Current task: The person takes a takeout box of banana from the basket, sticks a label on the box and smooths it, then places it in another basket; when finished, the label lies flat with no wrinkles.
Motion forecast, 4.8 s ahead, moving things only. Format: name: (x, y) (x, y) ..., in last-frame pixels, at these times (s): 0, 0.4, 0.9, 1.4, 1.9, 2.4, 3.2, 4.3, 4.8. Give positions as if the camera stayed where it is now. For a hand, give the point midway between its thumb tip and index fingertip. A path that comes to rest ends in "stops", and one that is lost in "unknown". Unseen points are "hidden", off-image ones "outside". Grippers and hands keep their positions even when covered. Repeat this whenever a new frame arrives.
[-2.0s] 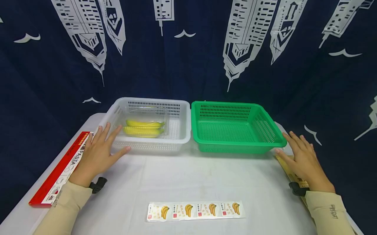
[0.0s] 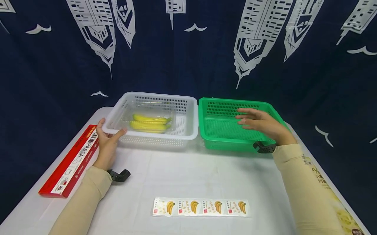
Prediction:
clear plastic takeout box of bananas: (150, 118) (150, 118) (150, 118) (150, 118) (150, 118) (150, 118) (150, 118) (158, 110) (163, 110)
right hand: (243, 115) (227, 113) (213, 112) (201, 111) (187, 108) (176, 108) (173, 109) (183, 99) (195, 103)

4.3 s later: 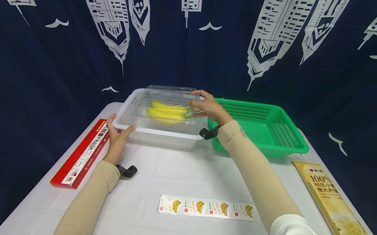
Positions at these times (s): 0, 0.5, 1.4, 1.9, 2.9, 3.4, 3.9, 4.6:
clear plastic takeout box of bananas: (168, 108) (174, 109) (191, 143) (202, 160) (210, 168) stops
left hand: (129, 119) (129, 119) (129, 119) (129, 119) (129, 119) (128, 118) (141, 119) (163, 175)
right hand: (193, 99) (206, 103) (229, 139) (239, 158) (243, 164) (247, 161) (250, 163) (217, 193)

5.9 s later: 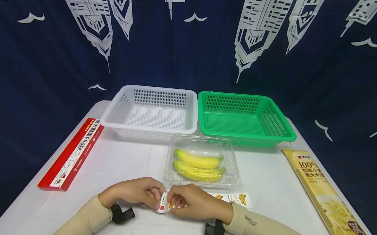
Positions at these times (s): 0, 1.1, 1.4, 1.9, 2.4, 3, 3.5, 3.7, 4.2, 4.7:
white banana label sticker: (167, 205) (168, 203) (177, 204) (183, 203) (182, 194) (193, 170) (204, 154) stops
left hand: (166, 205) (169, 207) (164, 206) (160, 202) (165, 158) (178, 144) (183, 145) stops
right hand: (173, 208) (174, 210) (184, 208) (197, 202) (200, 195) (202, 167) (208, 155) (209, 153) (212, 149) (213, 149)

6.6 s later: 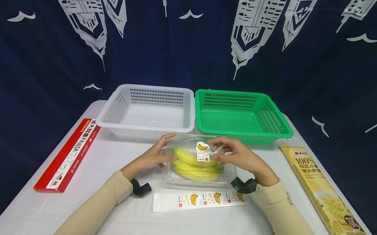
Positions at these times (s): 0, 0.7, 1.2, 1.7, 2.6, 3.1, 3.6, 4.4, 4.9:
clear plastic takeout box of bananas: (199, 161) (200, 160) (200, 161) (199, 162) (208, 153) (226, 111) (239, 101) (240, 114) (240, 116)
white banana label sticker: (203, 151) (203, 152) (203, 152) (203, 154) (210, 142) (226, 99) (238, 90) (242, 104) (243, 110)
left hand: (180, 146) (180, 146) (180, 147) (179, 149) (180, 135) (195, 99) (213, 90) (224, 98) (225, 100)
right hand: (215, 151) (272, 130) (303, 126) (292, 130) stops

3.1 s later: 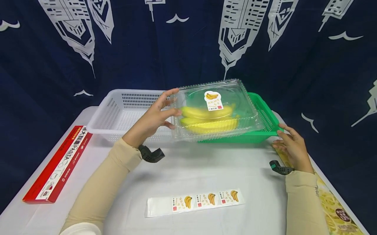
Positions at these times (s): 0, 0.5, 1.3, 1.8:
clear plastic takeout box of bananas: (214, 112) (227, 102) (230, 114) (230, 116)
white banana label sticker: (213, 101) (227, 91) (232, 104) (233, 110)
left hand: (184, 101) (202, 92) (214, 99) (216, 101)

